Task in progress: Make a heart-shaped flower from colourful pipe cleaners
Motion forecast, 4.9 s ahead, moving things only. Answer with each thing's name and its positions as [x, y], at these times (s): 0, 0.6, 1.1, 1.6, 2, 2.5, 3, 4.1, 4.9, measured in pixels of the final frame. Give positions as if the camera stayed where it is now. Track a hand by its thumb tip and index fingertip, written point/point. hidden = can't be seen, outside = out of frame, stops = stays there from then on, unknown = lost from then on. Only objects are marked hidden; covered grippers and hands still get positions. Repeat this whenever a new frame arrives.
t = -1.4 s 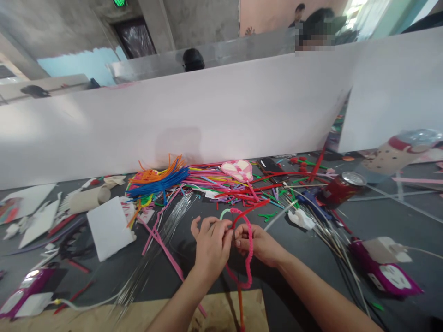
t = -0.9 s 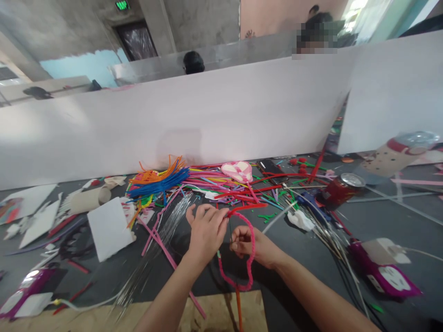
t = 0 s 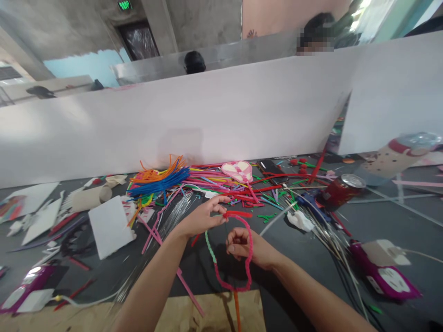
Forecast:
long red pipe cleaner: [225, 215] [231, 211] [232, 210] [231, 220] [235, 222] [231, 222] [234, 226] [231, 230] [236, 234]
left hand: [228, 220]/[230, 202] [231, 218]/[230, 201] [230, 219]/[233, 207] [228, 222]/[232, 209] [232, 230]/[237, 214] [233, 230]/[236, 216] [235, 220]/[237, 215] [230, 214]/[231, 213] [234, 215]/[234, 214]
right hand: [229, 251]/[232, 246] [236, 235]/[234, 235] [240, 211]/[237, 204] [241, 216]/[238, 217] [242, 217]/[237, 217] [232, 229]/[235, 219] [236, 230]/[233, 215] [236, 237]/[232, 237] [238, 239]/[237, 239]

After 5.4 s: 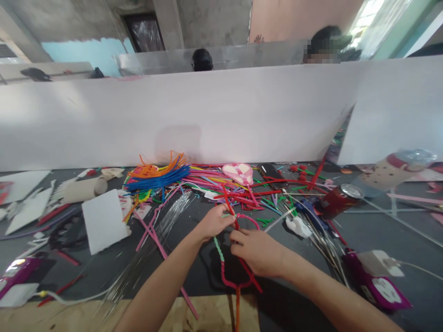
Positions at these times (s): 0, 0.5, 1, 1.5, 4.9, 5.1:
pink and mint pipe cleaner loop with orange stem: [236, 253] [236, 253] [236, 252] [237, 250] [217, 217] [211, 220]
long red pipe cleaner: [239, 242] [246, 231] [247, 241] [270, 285] [286, 248] [286, 248]
left hand: [235, 218]/[235, 216] [231, 219]/[233, 217] [232, 220]/[235, 217] [225, 220]/[230, 219] [224, 240]/[222, 233] [222, 241]/[219, 236]
right hand: [243, 255]/[237, 254] [256, 234]/[246, 235] [256, 257]/[250, 259] [275, 288]/[270, 302] unknown

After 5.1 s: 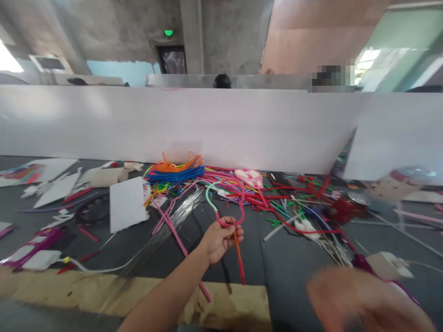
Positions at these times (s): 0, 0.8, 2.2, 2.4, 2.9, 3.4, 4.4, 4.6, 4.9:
pink and mint pipe cleaner loop with orange stem: [227, 208] [210, 205] [212, 206] [214, 207] [227, 210] [227, 217] [236, 218] [239, 242] [248, 266]
long red pipe cleaner: [299, 231] [286, 200] [245, 220] [245, 231] [250, 246] [243, 239] [249, 245] [280, 212] [272, 228]
left hand: [237, 228]/[234, 223] [218, 226]/[214, 220] [227, 214]/[219, 217] [227, 214]/[221, 219] [240, 229]/[231, 229] [247, 240]/[234, 234] [249, 244]/[245, 244] [252, 263]/[252, 265] [239, 314]/[238, 317]
right hand: [288, 263]/[279, 245] [288, 202]/[285, 202] [261, 228]/[258, 228] [266, 229]/[262, 231] [267, 229]/[263, 229] [249, 238]/[246, 242] [272, 230]/[269, 236] [298, 225]/[295, 227] [299, 242]/[296, 243]

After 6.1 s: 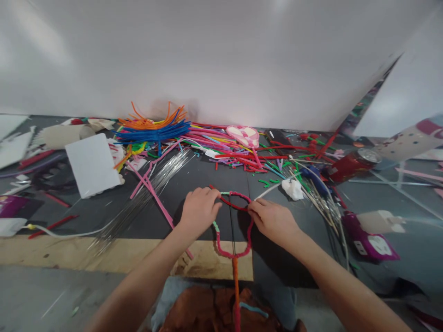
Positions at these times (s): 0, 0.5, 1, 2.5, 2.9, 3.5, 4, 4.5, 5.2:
pink and mint pipe cleaner loop with orange stem: [233, 228] [234, 231] [234, 234] [235, 240] [236, 237] [234, 228] stops
long red pipe cleaner: [237, 207] [238, 211] [231, 202] [221, 198] [240, 208] [231, 191] [233, 195] stops
left hand: [222, 204]/[221, 202] [226, 197]/[226, 198] [225, 199]/[226, 198] [213, 210]/[214, 208] [222, 203]/[219, 199] [229, 192]/[230, 192] [229, 194]/[233, 196] stops
right hand: [253, 210]/[251, 211] [253, 214]/[251, 216] [230, 204]/[232, 205] [219, 195]/[216, 197] [247, 210]/[249, 209] [248, 194]/[248, 198] [247, 194]/[244, 196] [256, 194]/[256, 195] [246, 190]/[241, 190]

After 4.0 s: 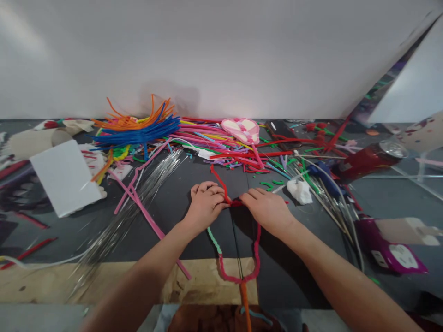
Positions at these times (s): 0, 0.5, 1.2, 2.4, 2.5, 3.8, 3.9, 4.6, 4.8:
left hand: [227, 203]/[232, 204] [228, 204]/[232, 205] [227, 205]/[232, 202] [223, 200]/[227, 202] [224, 200]/[227, 201] [228, 199]/[229, 208] [226, 199]/[229, 208] [221, 199]/[220, 205] [222, 198]/[219, 205]
right hand: [249, 201]/[245, 203] [259, 202]/[258, 202] [247, 198]/[242, 197] [233, 199]/[233, 203] [233, 199]/[233, 203] [234, 199]/[230, 192] [234, 200]/[229, 197] [241, 209]/[239, 214] [241, 208]/[239, 213]

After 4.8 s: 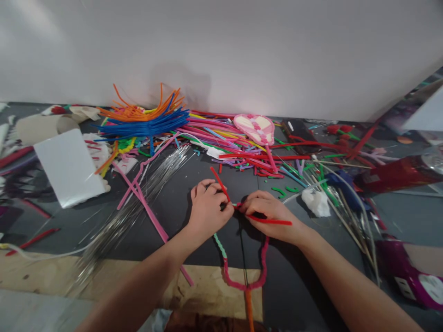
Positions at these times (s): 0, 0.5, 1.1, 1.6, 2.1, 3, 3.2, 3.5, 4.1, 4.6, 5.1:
long red pipe cleaner: [240, 208] [229, 207] [229, 207] [235, 202] [235, 203] [239, 199] [239, 198] [239, 198] [239, 201] [241, 199] [243, 200]
left hand: [229, 201]/[225, 209] [248, 244]/[245, 234] [249, 249]/[244, 225] [250, 251]/[244, 224] [250, 251]/[245, 226] [234, 199]/[235, 202] [234, 199]/[235, 201] [235, 199]/[234, 202] [228, 198]/[236, 201] [234, 209]/[239, 204] [238, 213]/[245, 203]
right hand: [250, 215]/[248, 220] [253, 210]/[244, 196] [241, 204]/[240, 199] [243, 199]/[241, 196] [246, 201]/[242, 201] [245, 202]/[242, 201] [244, 200]/[242, 200] [244, 200]/[242, 201] [248, 205]/[242, 204] [256, 203]/[247, 202] [258, 201]/[257, 203]

